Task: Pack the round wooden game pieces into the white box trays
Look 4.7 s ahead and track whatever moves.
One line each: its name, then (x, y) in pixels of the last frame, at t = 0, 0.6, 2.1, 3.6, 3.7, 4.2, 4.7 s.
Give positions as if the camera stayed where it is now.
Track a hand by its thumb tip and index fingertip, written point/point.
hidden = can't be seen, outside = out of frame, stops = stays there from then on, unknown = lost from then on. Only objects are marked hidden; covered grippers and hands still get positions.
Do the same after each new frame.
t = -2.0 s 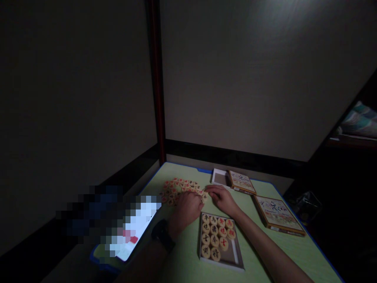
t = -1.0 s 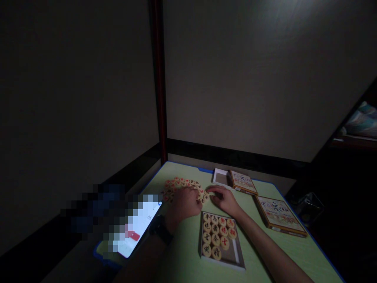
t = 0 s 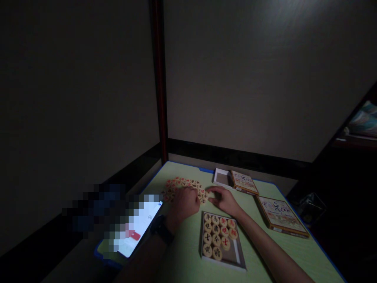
round wooden chess piece with dark character: (211, 195) (211, 195) (211, 195) (221, 186) (218, 188) (214, 194) (214, 196)
left hand: (195, 198)/(196, 199) (195, 198)/(196, 200) (202, 204)/(199, 199) (221, 219)/(219, 218) (219, 216)/(217, 216) (208, 201)/(208, 201) (218, 220)/(219, 219)
right hand: (210, 200)/(206, 192) (209, 199)/(206, 192) (210, 198)/(207, 191) (219, 191)/(214, 183) (219, 191)/(214, 184) (214, 198)/(211, 192) (214, 195)/(210, 195)

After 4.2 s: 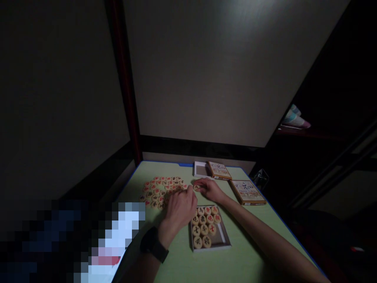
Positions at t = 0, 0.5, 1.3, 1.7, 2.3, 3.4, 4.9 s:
left hand: (193, 195)/(192, 196) (205, 211)/(205, 210) (193, 199)/(195, 198) (194, 200)/(196, 198) (196, 203)/(197, 201) (209, 217)/(205, 217) (200, 204)/(198, 209)
right hand: (197, 190)/(193, 186) (198, 188)/(194, 189) (218, 236)/(210, 223) (216, 232)/(212, 226) (225, 225)/(221, 222) (177, 176)/(173, 180) (184, 178)/(178, 179)

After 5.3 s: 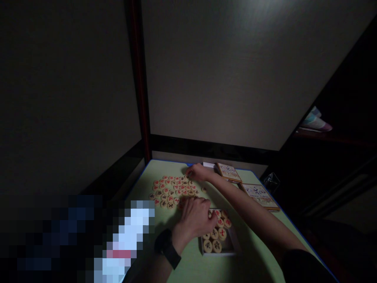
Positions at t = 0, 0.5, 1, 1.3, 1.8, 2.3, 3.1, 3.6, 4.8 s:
left hand: (212, 212)/(208, 212) (205, 198)/(206, 204) (203, 199)/(200, 206) (204, 201)/(201, 207) (207, 204)/(204, 209) (209, 204)/(206, 208) (210, 207)/(206, 208) (233, 233)/(226, 230) (236, 243)/(228, 241)
right hand: (193, 177)/(186, 177) (206, 180)/(198, 180) (203, 183)/(194, 182) (202, 181)/(193, 181) (187, 176)/(182, 178) (192, 176)/(185, 177) (190, 181)/(183, 183) (200, 186)/(194, 191) (192, 206)/(186, 213)

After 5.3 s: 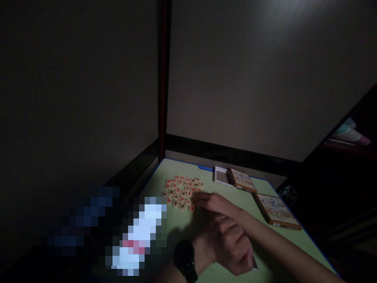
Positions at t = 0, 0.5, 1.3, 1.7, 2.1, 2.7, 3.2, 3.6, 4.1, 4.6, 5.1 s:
round wooden chess piece with red character: (199, 200) (201, 197) (247, 244) (242, 242) (241, 244) stops
round wooden chess piece with red character: hidden hidden hidden hidden hidden hidden hidden hidden hidden (199, 188) (227, 197)
left hand: (248, 252)/(240, 248) (237, 232)/(232, 233) (226, 217)/(223, 222) (224, 216)/(219, 218) (218, 207)/(216, 212) (189, 184)/(189, 188) (189, 199)/(191, 197) (190, 196)/(193, 196) (192, 191)/(196, 193) (194, 192)/(198, 196) (227, 198)/(225, 199)

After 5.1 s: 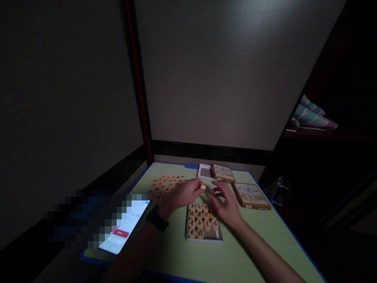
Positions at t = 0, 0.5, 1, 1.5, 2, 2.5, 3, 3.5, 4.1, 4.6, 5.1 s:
round wooden chess piece with red character: (203, 187) (213, 192) (212, 193) (209, 195) (207, 197) (214, 231) (216, 231) (216, 233) (215, 235) hidden hidden
left hand: (203, 188)/(202, 189) (207, 190)/(206, 185) (205, 187)/(203, 189) (208, 193)/(210, 192) (208, 191)/(210, 192) (199, 181)/(198, 182) (199, 183)/(199, 183) (201, 185)/(201, 185) (201, 186)/(201, 186) (202, 186)/(201, 186) (188, 176)/(190, 175)
right hand: (211, 194)/(210, 184) (213, 195)/(209, 188) (212, 195)/(209, 189) (209, 198)/(207, 193) (208, 199)/(205, 192) (215, 236)/(206, 228) (219, 235)/(210, 225) (219, 237)/(209, 227) (215, 247)/(211, 233) (216, 252)/(214, 247) (216, 252)/(209, 243)

